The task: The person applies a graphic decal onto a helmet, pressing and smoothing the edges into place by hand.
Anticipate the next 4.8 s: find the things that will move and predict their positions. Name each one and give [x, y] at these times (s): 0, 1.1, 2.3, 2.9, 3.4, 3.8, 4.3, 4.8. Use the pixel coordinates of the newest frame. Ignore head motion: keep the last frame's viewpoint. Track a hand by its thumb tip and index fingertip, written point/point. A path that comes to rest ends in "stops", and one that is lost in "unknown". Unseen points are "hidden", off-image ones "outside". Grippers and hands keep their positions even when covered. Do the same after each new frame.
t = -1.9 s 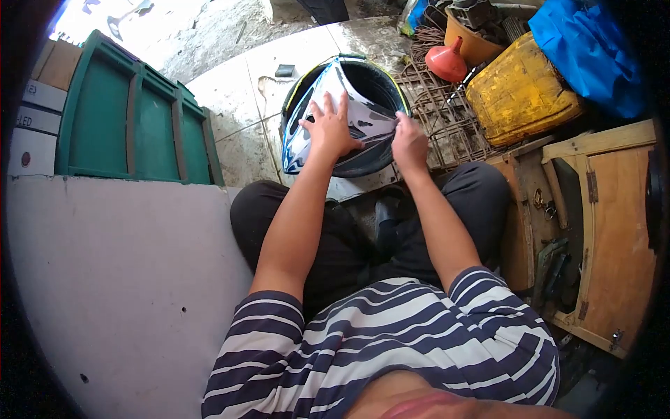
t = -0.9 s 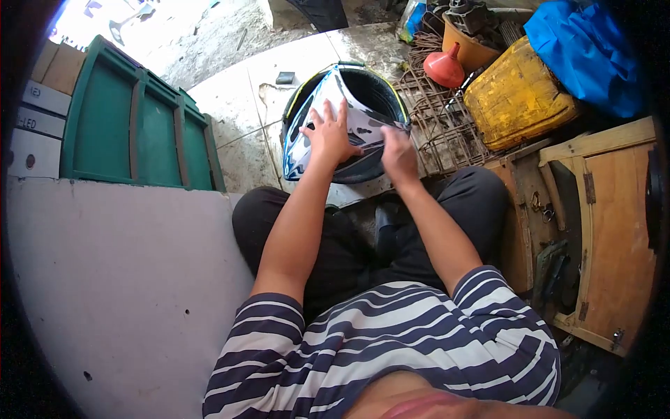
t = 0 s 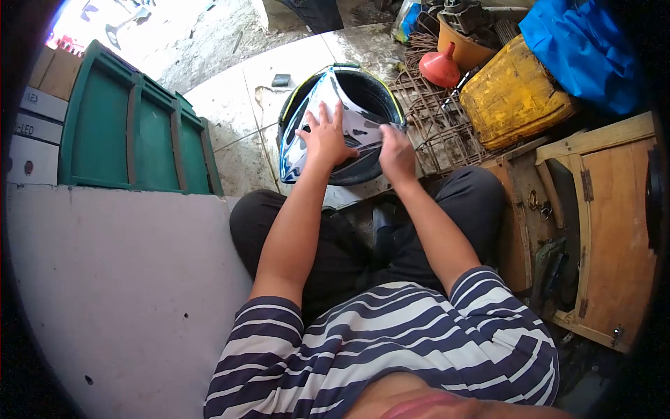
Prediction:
right hand: [387, 137]/[382, 129] [381, 142]/[376, 135] [378, 144]/[373, 137] [381, 143]/[376, 134] [392, 134]/[390, 122] [392, 134]/[390, 120] [393, 129]/[391, 118] [382, 137]/[378, 124]

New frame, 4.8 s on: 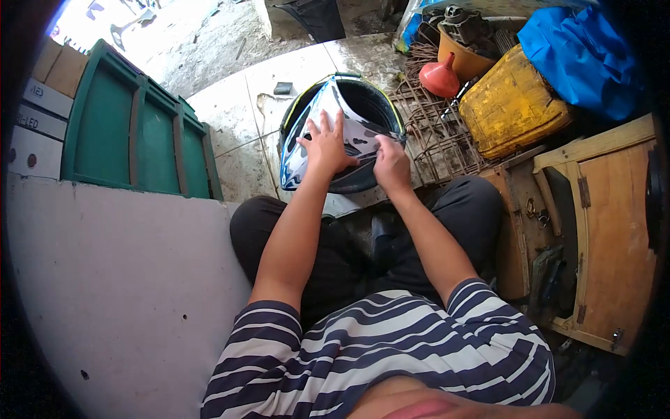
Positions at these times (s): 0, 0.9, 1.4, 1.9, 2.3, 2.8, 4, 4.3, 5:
right hand: [382, 146]/[378, 134] [389, 142]/[385, 133] [393, 142]/[392, 131] [385, 150]/[380, 138] [393, 143]/[389, 132] [390, 147]/[386, 136] [390, 145]/[386, 137] [387, 146]/[383, 138] [395, 142]/[390, 132]

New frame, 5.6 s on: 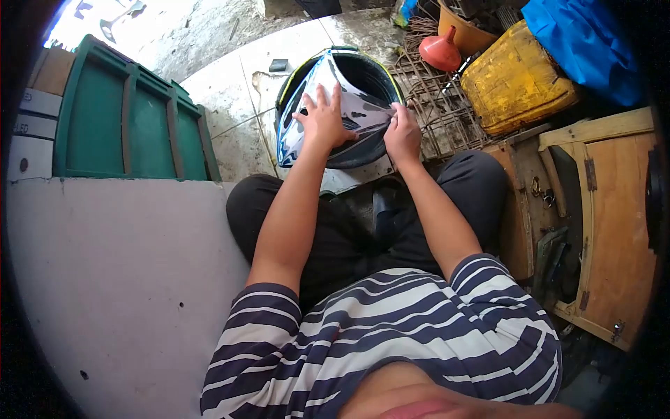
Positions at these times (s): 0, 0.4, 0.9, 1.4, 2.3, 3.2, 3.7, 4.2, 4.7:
right hand: [396, 118]/[394, 105] [379, 125]/[372, 113] [388, 117]/[383, 106] [386, 118]/[380, 102] [388, 116]/[397, 89] [383, 119]/[380, 101] [382, 118]/[379, 104] [393, 108]/[391, 96] [385, 111]/[382, 101]

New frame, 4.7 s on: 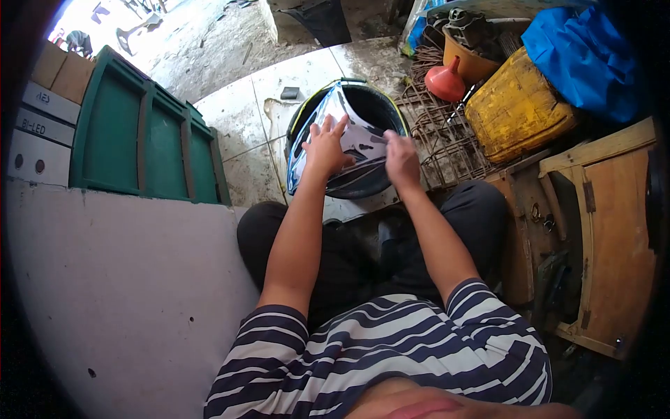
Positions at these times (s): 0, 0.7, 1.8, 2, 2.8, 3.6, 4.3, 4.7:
right hand: [391, 144]/[388, 133] [393, 146]/[389, 133] [397, 147]/[396, 132] [384, 156]/[378, 141] [399, 144]/[397, 131] [383, 156]/[378, 141] [384, 154]/[379, 140] [395, 148]/[392, 135]

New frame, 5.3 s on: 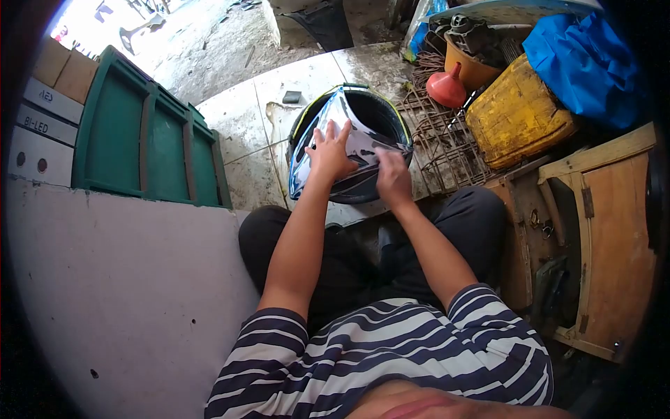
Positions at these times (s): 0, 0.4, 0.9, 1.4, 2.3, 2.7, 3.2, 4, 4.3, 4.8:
right hand: [387, 161]/[382, 147] [395, 154]/[393, 141] [386, 160]/[382, 147] [398, 152]/[393, 140] [386, 160]/[382, 150] [387, 158]/[381, 147] [402, 151]/[399, 139] [393, 156]/[389, 143] [399, 153]/[397, 140] [388, 159]/[384, 147]

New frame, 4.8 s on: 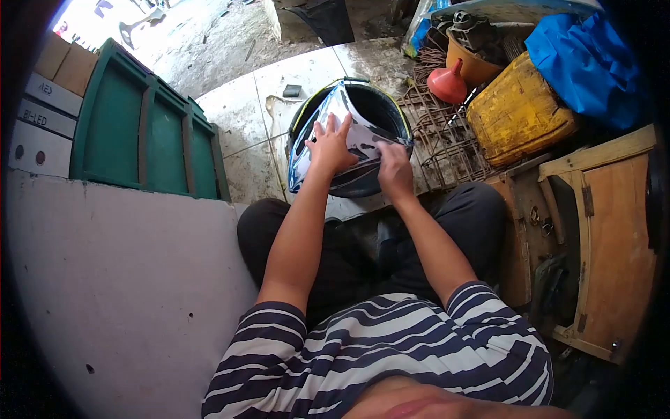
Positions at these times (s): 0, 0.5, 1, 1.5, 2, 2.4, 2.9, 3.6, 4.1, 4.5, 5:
right hand: [388, 153]/[384, 141] [396, 148]/[393, 134] [390, 153]/[386, 142] [389, 150]/[385, 138] [396, 147]/[392, 135] [398, 147]/[395, 135] [395, 150]/[391, 135] [403, 148]/[402, 136] [391, 149]/[389, 135] [399, 146]/[398, 132] [394, 148]/[391, 136]

